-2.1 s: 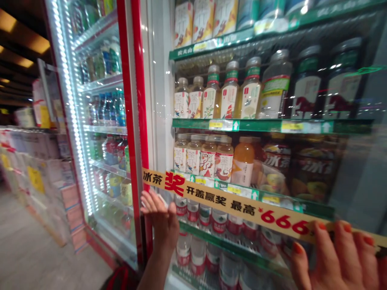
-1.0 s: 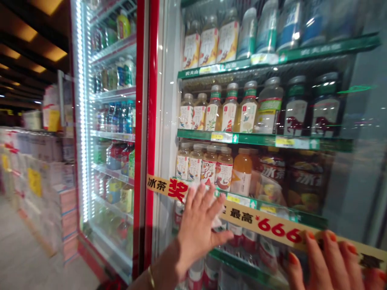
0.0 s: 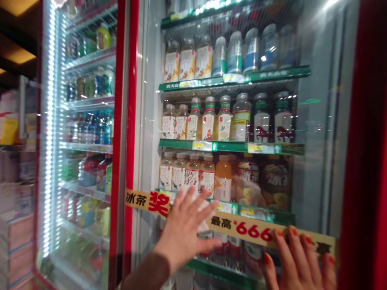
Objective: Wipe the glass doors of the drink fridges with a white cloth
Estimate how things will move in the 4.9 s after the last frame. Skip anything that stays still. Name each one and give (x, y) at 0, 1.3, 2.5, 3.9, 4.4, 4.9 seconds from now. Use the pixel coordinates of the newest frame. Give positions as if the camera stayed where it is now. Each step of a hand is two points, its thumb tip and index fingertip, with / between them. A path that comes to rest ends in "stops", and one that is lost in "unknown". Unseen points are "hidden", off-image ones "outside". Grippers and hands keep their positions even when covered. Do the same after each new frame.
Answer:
white cloth: (195, 213) hidden (240, 239) (243, 234) (246, 238) outside
right hand: (263, 253)/(279, 234) (271, 252)/(290, 236) (221, 270)/(242, 225) (225, 263)/(210, 212) (231, 256)/(215, 218) outside/(224, 273)

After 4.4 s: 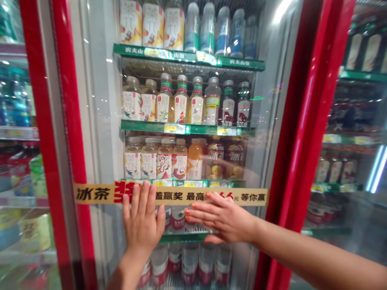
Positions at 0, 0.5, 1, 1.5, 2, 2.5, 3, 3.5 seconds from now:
white cloth: (215, 206) (229, 244) (223, 263) (226, 267) (231, 244) (242, 198) (250, 187) (240, 182)
left hand: (161, 206)/(153, 189) (150, 218)/(146, 202) (145, 228)/(136, 215) stops
right hand: (204, 223)/(190, 197) (205, 267)/(198, 239) (215, 260)/(227, 244) (220, 265)/(235, 252) (222, 248)/(239, 229) (228, 205)/(247, 186) (233, 191)/(258, 175) (224, 188)/(249, 172)

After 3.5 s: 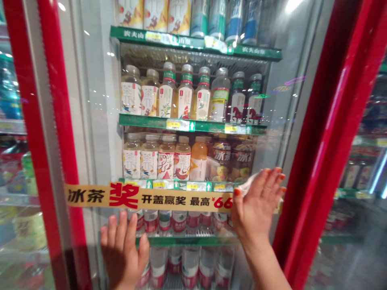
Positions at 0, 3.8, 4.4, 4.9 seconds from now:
white cloth: (252, 186) hidden (132, 215) (171, 244)
left hand: (144, 230)/(134, 219) (162, 241)/(139, 227) (175, 239)/(150, 213) (196, 270)/(175, 234)

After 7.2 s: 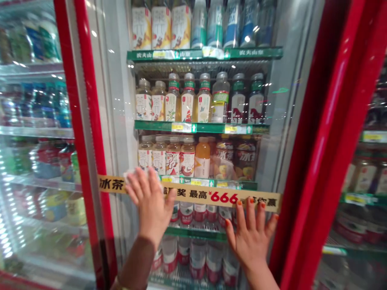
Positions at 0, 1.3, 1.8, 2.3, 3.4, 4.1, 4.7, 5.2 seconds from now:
white cloth: (139, 180) (141, 206) (154, 191) (203, 175) (276, 131) (233, 174) (222, 95) (186, 118)
left hand: (176, 195)/(154, 175) (172, 210)/(157, 192) (186, 200)/(173, 178) (195, 210)/(186, 184) (184, 169)/(182, 147) (166, 157)/(161, 133) (154, 167)/(144, 145) (149, 164)/(131, 141)
right hand: (225, 218)/(238, 203) (227, 219)/(239, 205) (232, 227)/(238, 212) (189, 246)/(196, 185) (223, 157)/(252, 124) (216, 202)/(206, 162) (183, 142)/(188, 102) (155, 153)/(154, 115)

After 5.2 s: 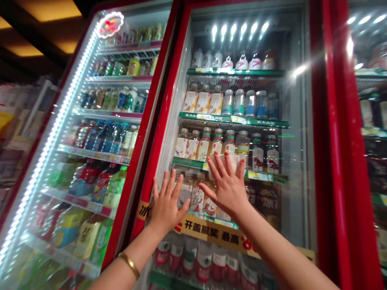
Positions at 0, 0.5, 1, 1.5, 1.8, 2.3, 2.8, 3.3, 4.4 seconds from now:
white cloth: (228, 165) (200, 160) (190, 170) (252, 205) (261, 221) (270, 260) (280, 255) (295, 241) (258, 252)
left hand: (186, 197)/(182, 175) (188, 198)/(181, 176) (187, 201)/(170, 180) (187, 199)/(186, 180) (193, 218)/(198, 196) (191, 215)/(197, 196) (208, 230)/(211, 210) (206, 227)/(210, 210) (206, 228)/(209, 209)
right hand: (198, 188)/(206, 161) (188, 184)/(186, 157) (181, 189)/(175, 166) (234, 234)/(227, 201) (245, 248)/(247, 213) (248, 271)/(242, 245) (252, 263)/(253, 238) (257, 248)/(270, 226) (235, 270)/(242, 239)

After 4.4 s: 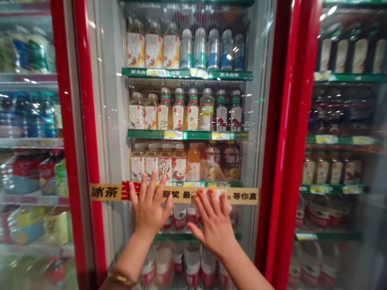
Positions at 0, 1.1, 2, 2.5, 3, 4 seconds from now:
white cloth: (216, 202) (231, 251) (228, 250) (236, 234) (246, 212) (235, 201)
left hand: (169, 194)/(166, 178) (161, 222)/(154, 209) stops
right hand: (197, 220)/(201, 196) (207, 250)/(221, 234) (208, 250)/(219, 231) (214, 239)/(228, 221) (223, 221)/(238, 205) (211, 210)/(228, 194)

